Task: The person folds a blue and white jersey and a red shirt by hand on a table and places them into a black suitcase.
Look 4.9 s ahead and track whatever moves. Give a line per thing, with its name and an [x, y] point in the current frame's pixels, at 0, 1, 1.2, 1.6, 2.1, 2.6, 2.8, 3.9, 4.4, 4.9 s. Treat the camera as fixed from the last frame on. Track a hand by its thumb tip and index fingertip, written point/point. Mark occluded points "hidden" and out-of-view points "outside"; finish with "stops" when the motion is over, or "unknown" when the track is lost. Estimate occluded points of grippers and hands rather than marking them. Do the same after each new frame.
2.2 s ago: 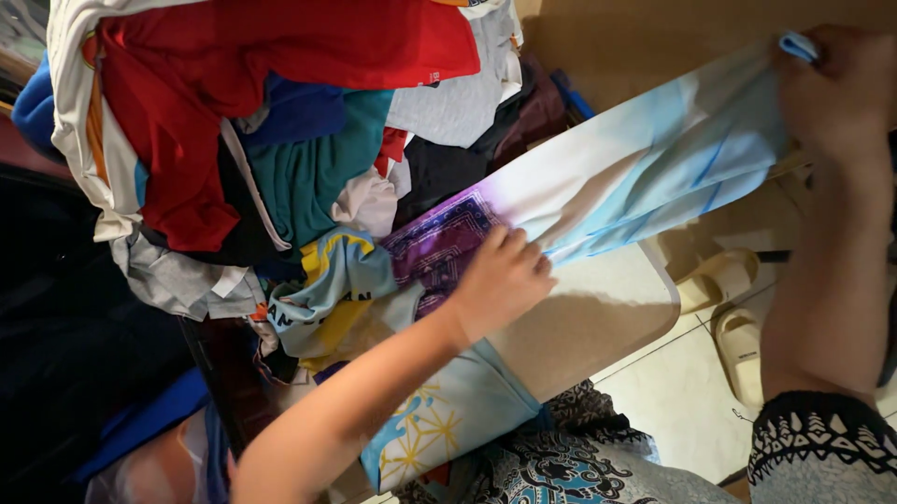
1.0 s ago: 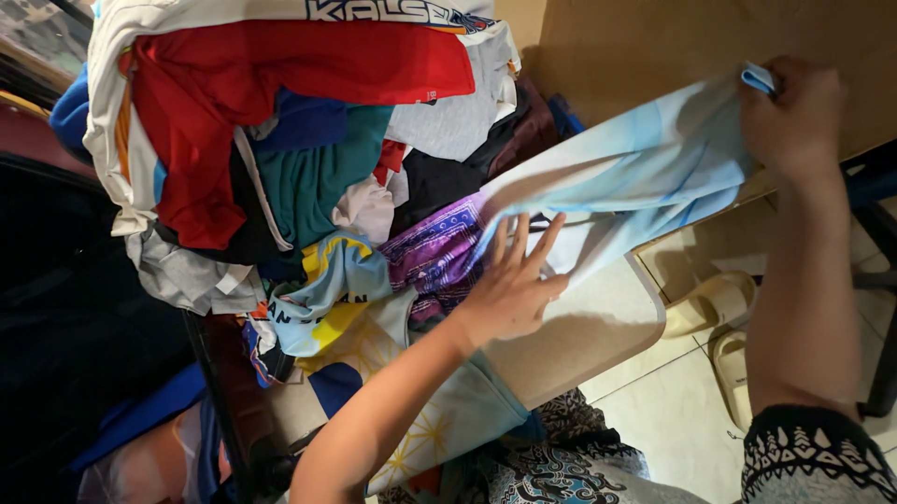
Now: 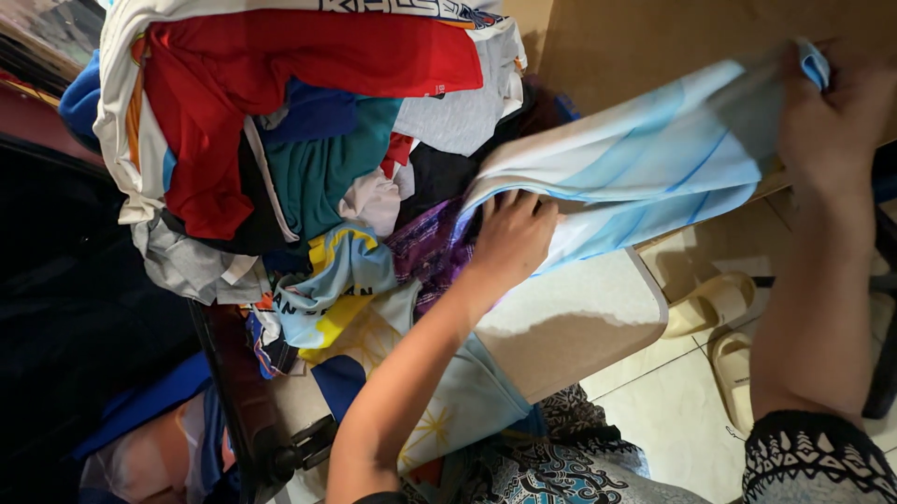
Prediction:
light blue and white patterned jersey: [442, 259] [473, 294] [467, 294] [464, 290] [485, 290] [455, 282] [457, 279] [432, 276] [422, 270] [471, 291]
left hand: [558, 221]/[554, 210] [510, 211]/[518, 194] [483, 236]/[514, 225] [469, 207]/[461, 194] [567, 161]/[560, 145] [667, 211]/[648, 210] [678, 257]/[672, 246] [637, 251]/[654, 222] [651, 187]/[660, 120] [506, 252]/[505, 234]
right hand: [798, 64]/[785, 79] [743, 144]/[771, 115] [768, 141]/[795, 102] [806, 169]/[789, 170] [761, 227]/[763, 215] [689, 223]/[713, 209] [685, 230]/[752, 189] [689, 251]/[700, 227] [750, 165]/[761, 154] [848, 126]/[828, 127]

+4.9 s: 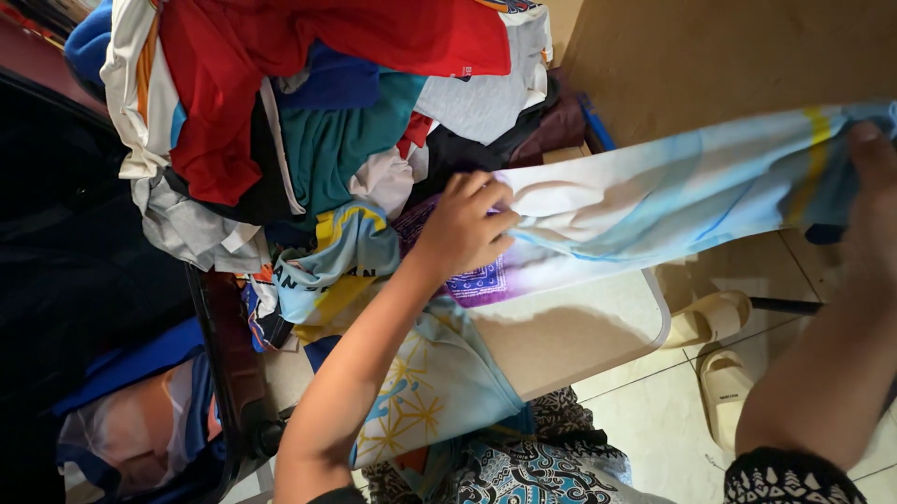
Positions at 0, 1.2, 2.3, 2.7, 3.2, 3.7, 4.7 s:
light blue and white patterned jersey: [469, 280] [466, 255] [432, 309] [407, 290] [401, 293] [405, 314] [391, 323]
left hand: [510, 244]/[511, 225] [462, 296]/[467, 280] [362, 281]/[360, 257] [294, 199]/[269, 191] [357, 246]/[332, 232] [365, 269]/[350, 240] [365, 264]/[349, 259]
right hand: [867, 152]/[846, 151] [841, 60]/[828, 58] [598, 131]/[598, 128] [668, 115]/[668, 109] [681, 116]/[678, 106] [501, 179]/[492, 167] [454, 266]/[446, 245]

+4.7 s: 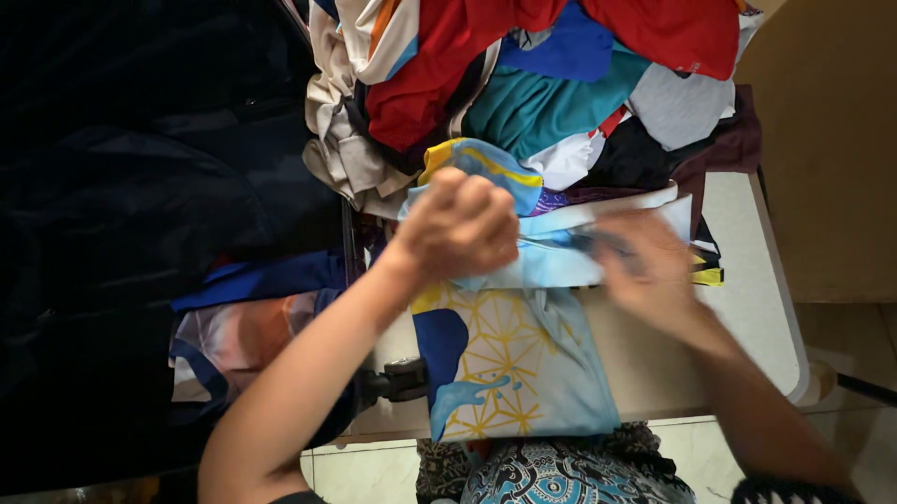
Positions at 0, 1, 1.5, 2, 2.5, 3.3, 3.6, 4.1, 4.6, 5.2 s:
light blue and white patterned jersey: [512, 294] [519, 283] [516, 289] [520, 290] [522, 289] [520, 295] [505, 299] [490, 314] [498, 322] [524, 249]
left hand: [503, 227]/[493, 218] [456, 209]/[454, 193] [452, 209]/[456, 198] [448, 199]/[450, 191] [440, 212]/[452, 205] [477, 242]/[497, 227] [453, 221]/[480, 204] [441, 212]/[423, 147] [428, 275]/[423, 248] [408, 116]/[404, 73]
right hand: [591, 254]/[592, 230] [693, 173]/[684, 170] [678, 238]/[683, 213] [693, 213]/[708, 186] [685, 192]/[679, 184] [669, 243]/[677, 220] [582, 262]/[584, 229] [510, 256]/[513, 195] [557, 251]/[538, 220] [596, 130]/[595, 91]

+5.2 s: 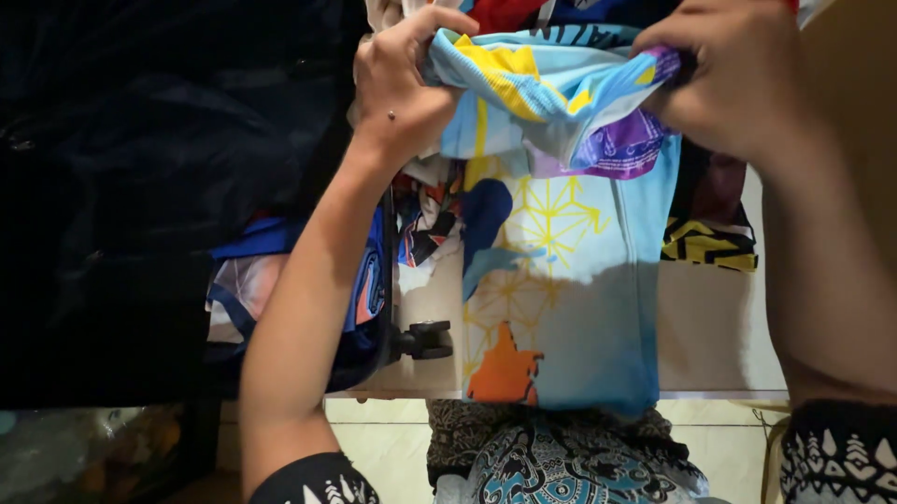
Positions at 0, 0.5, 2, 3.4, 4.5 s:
light blue and white patterned jersey: [561, 203] [542, 275] [534, 287] [536, 297] [533, 317]
left hand: [467, 67]/[470, 24] [467, 293]/[484, 246] [492, 347]/[482, 317] [462, 334]/[460, 346] [494, 339]/[468, 309]
right hand: [639, 95]/[642, 55] [617, 277]/[605, 244] [608, 310]/[592, 288] [603, 296]/[624, 291] [563, 352]/[581, 283]

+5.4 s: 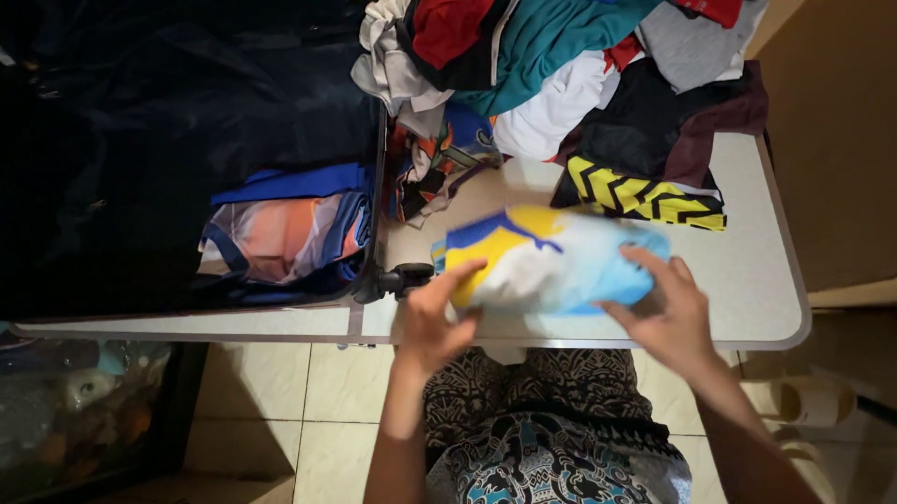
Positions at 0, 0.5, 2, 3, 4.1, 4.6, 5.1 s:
light blue and white patterned jersey: [549, 262] [545, 261] [477, 266] [330, 156] [306, 150] stops
left hand: [481, 306]/[480, 256] [501, 287]/[492, 255] [340, 283]/[276, 261] [327, 185]/[318, 154] [575, 181]/[560, 188] [588, 174]/[574, 171] [533, 36]/[522, 22]
right hand: [601, 301]/[631, 244] [622, 248]/[636, 207] [537, 229]/[574, 146] [349, 170]/[333, 145] [594, 153]/[600, 147] [590, 164]/[598, 141] [588, 163]/[602, 131]

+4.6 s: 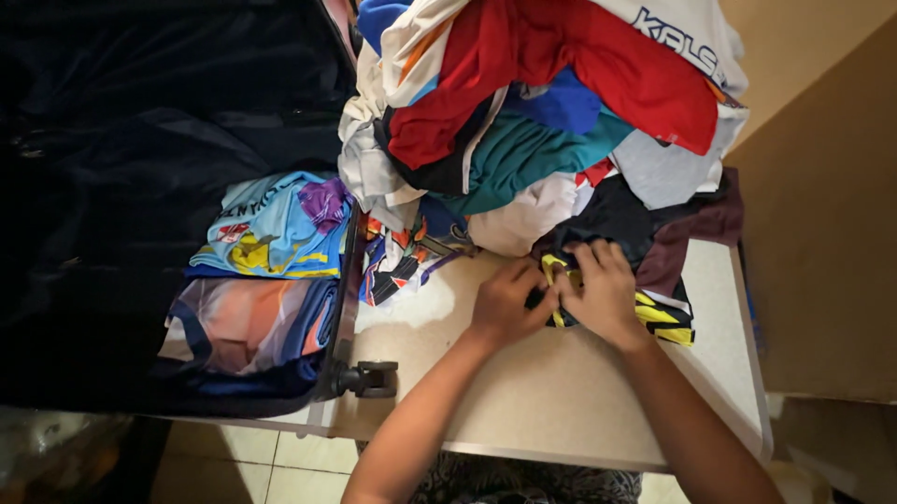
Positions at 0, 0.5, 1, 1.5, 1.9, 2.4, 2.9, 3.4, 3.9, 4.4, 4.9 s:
red shirt: [540, 49] [540, 49] [549, 55] [579, 170] [564, 281] [492, 315] [501, 293] [505, 293] [508, 286] [508, 292] [515, 306]
left hand: [554, 289]/[540, 284] [494, 169]/[482, 159] [484, 111]/[488, 103] [502, 233]/[519, 231] [471, 344]/[487, 352] [487, 351]/[466, 302] [477, 297]/[475, 277] [496, 283]/[484, 264] [494, 290]/[465, 260] [494, 295]/[465, 267] [520, 328]/[489, 285]
right hand: [559, 269]/[567, 248] [557, 267]/[571, 238] [559, 265]/[572, 232] [592, 240]/[667, 201] [599, 233]/[604, 207] [517, 293]/[522, 260] [516, 282]/[530, 260] [513, 286]/[519, 265] [520, 288]/[529, 275] [534, 276]/[532, 269] [565, 267]/[561, 296]

